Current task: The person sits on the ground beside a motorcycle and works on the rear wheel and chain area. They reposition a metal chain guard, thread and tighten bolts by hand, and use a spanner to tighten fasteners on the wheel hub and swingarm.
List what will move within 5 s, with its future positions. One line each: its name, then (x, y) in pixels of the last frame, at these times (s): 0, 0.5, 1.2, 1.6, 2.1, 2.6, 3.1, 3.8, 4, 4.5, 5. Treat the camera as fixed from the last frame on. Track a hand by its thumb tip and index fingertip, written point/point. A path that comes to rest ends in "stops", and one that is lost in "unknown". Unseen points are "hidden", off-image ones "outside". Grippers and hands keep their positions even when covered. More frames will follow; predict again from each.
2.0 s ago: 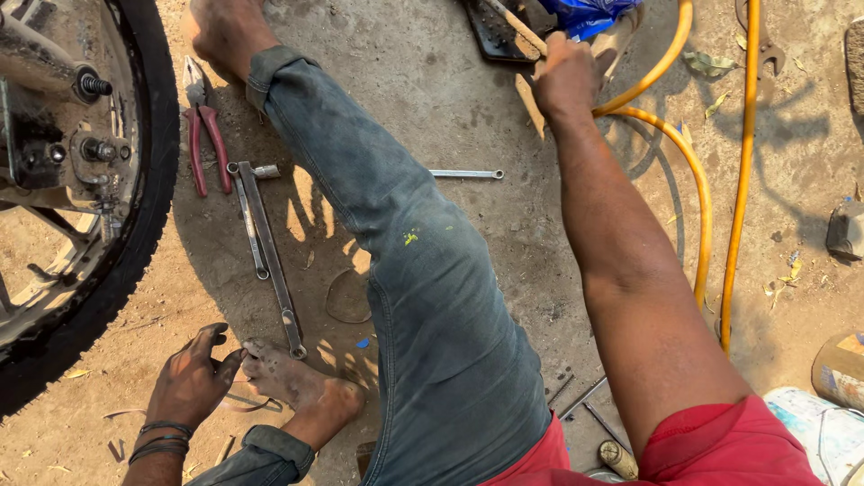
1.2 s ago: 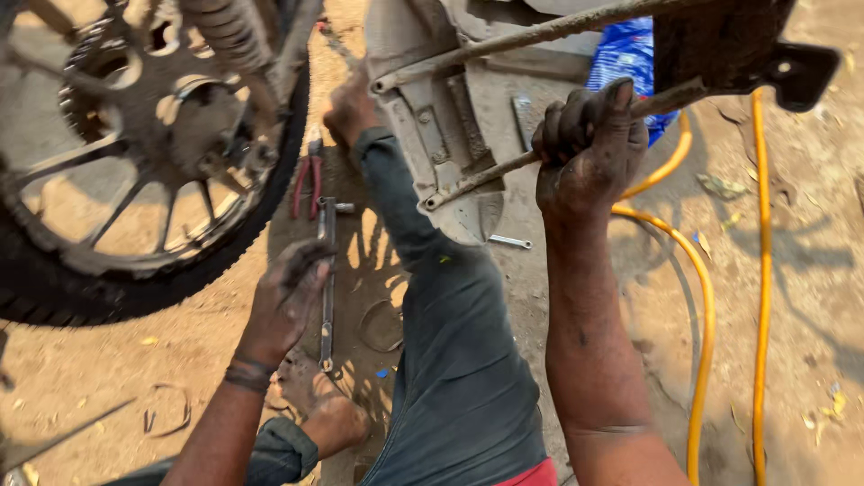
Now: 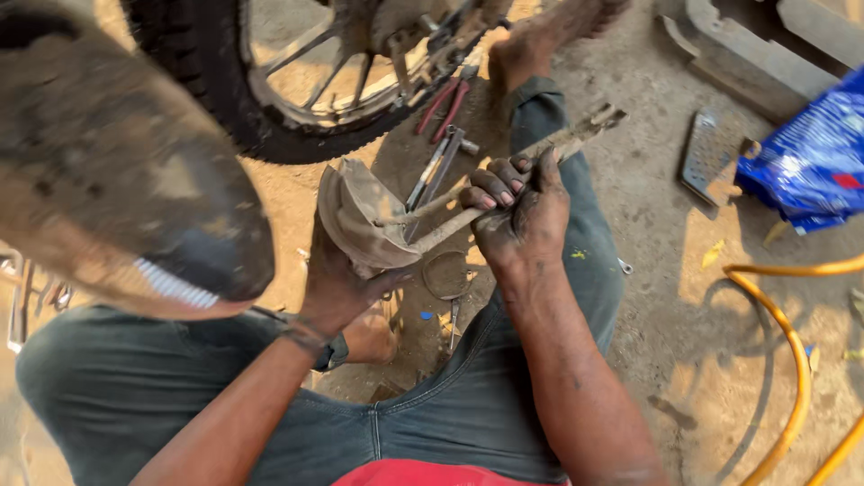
dusty mudguard with two metal struts: (425, 209) (385, 194) (253, 168) (251, 191) (240, 195) (232, 188) (244, 184) (235, 200) (239, 200) stops
left hand: (401, 274)/(346, 200) (344, 237)/(327, 221) (251, 188)/(174, 176) (203, 214)/(174, 198) (193, 223)/(192, 203) (193, 217)/(152, 203) (219, 215)/(149, 193) (218, 232)/(159, 211) (219, 233)/(165, 212) (227, 225)/(168, 208) (228, 224)/(167, 207)
right hand: (551, 143)/(523, 165) (440, 143)/(425, 159) (351, 112)/(329, 132) (315, 148)/(307, 160) (295, 167)/(283, 173) (298, 153)/(290, 159) (300, 148)/(295, 153) (294, 181)/(298, 183) (293, 182)/(297, 183) (289, 173)/(293, 175) (292, 169)/(294, 174)

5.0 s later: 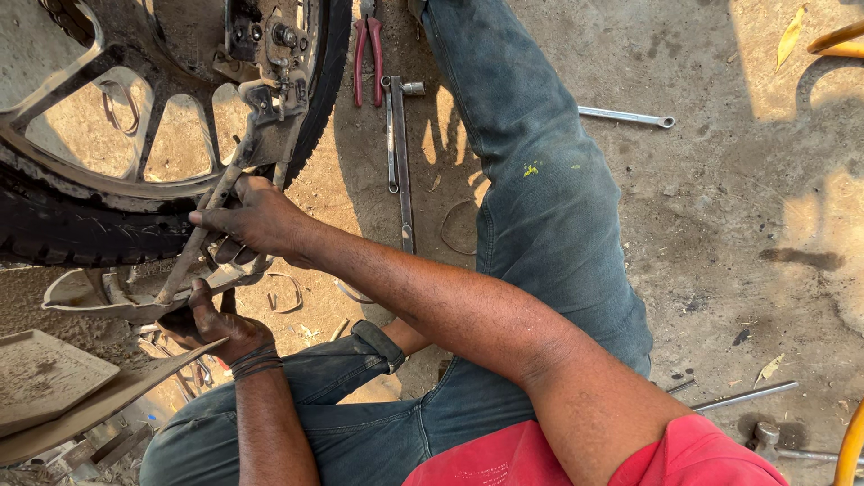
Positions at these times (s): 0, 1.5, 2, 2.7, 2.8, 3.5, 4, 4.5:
dusty mudguard with two metal struts: (186, 259) (164, 232) (165, 237) (161, 249) (156, 249) (143, 253) (156, 253) (167, 255)
left hand: (201, 287)/(155, 296) (199, 258)/(119, 290) (203, 258)/(125, 291) (193, 273)/(124, 310) (186, 276)/(118, 315) (186, 282)/(110, 319) (200, 278)/(117, 314) (207, 279)/(126, 313)
right hand: (195, 219)/(212, 217) (171, 164)/(188, 165) (178, 166)/(190, 164) (179, 180)/(190, 180) (173, 184)/(185, 186) (171, 176)/(171, 172) (171, 168)/(187, 165) (174, 172)/(192, 174)

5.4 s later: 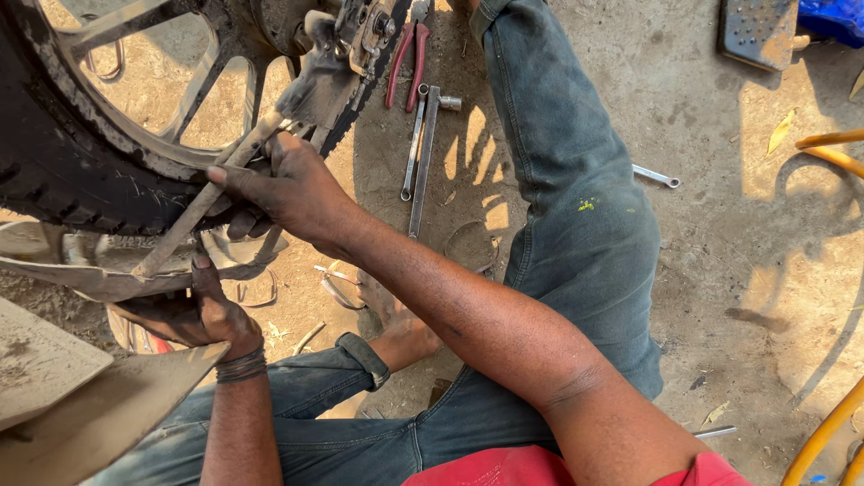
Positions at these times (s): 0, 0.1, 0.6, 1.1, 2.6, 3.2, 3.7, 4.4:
dusty mudguard with two metal struts: (175, 240) (174, 249) (187, 262) (192, 255) (183, 244) (195, 230) (249, 217) (254, 211)
left hand: (203, 270)/(105, 281) (204, 279)/(114, 287) (205, 294)/(117, 305) (212, 286)/(142, 282) (225, 252)/(125, 266) (230, 251)/(152, 254) (277, 237)/(246, 228) (279, 238)/(265, 226)
right hand: (218, 171)/(235, 171) (215, 184)/(228, 193) (228, 214)/(239, 212) (230, 213)/(245, 203) (276, 141)/(271, 158) (244, 163)/(291, 143) (347, 137)/(387, 119) (616, 203)/(652, 176)

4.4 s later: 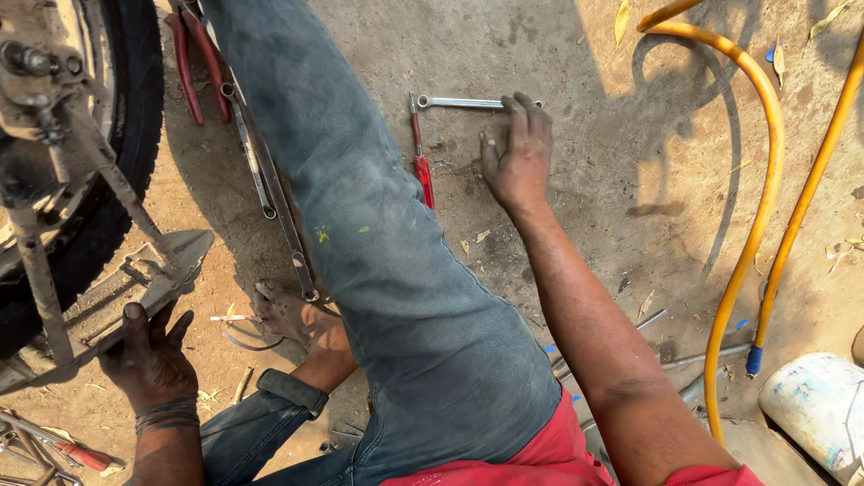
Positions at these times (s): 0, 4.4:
dusty mudguard with two metal struts: (88, 290) (166, 290)
left hand: (133, 308)/(117, 298) (135, 326)/(89, 342)

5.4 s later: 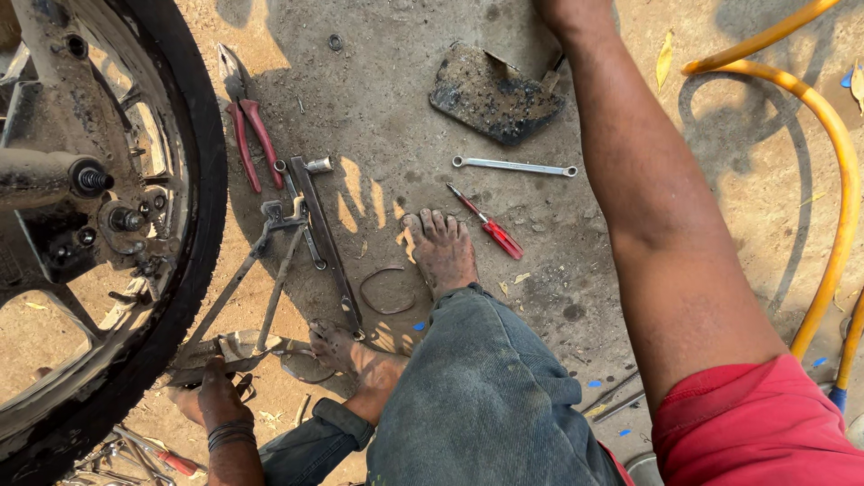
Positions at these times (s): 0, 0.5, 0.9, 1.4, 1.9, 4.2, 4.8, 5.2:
dusty mudguard with two metal struts: (236, 328) (233, 332) (234, 330) (239, 329) (238, 328) (151, 402) (124, 418) (110, 374)
small dark bolt: hidden hidden hidden (616, 22) (573, 6) hidden hidden hidden
left hand: (218, 361)/(203, 367) (216, 360)/(171, 378) (220, 358)/(189, 370) (232, 349)/(191, 371) (229, 342)/(188, 368) (176, 414)/(141, 435) (137, 416)/(86, 447) (110, 385)/(92, 396)

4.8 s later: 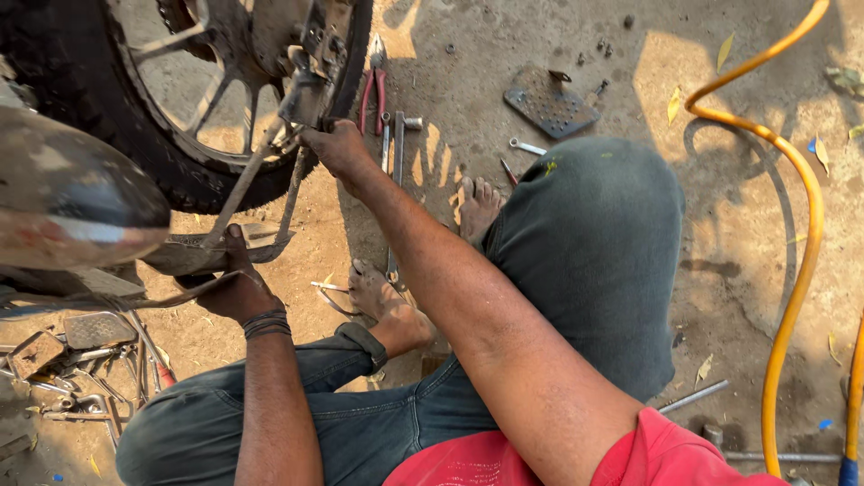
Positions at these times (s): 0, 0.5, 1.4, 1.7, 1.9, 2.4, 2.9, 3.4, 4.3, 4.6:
dusty mudguard with two metal struts: (229, 223) (231, 194) (197, 189) (194, 196) (180, 205) (161, 217) (162, 223) (162, 227) (144, 221) (176, 208)
left hand: (233, 232)/(180, 250) (223, 207)/(200, 219) (178, 191)/(95, 237) (177, 200)/(86, 235) (163, 213)/(79, 251) (134, 232)/(66, 263) (137, 238)/(71, 268) (126, 245)/(60, 277) (130, 221)/(52, 269) (183, 209)/(92, 248)
right hand: (291, 134)/(299, 138) (287, 117)/(309, 110) (280, 111)/(290, 129) (278, 116)/(285, 134) (274, 120)/(283, 145) (265, 134)/(274, 151) (264, 143)/(276, 163) (263, 149)/(276, 158) (336, 59)/(341, 51) (334, 47)/(339, 32)

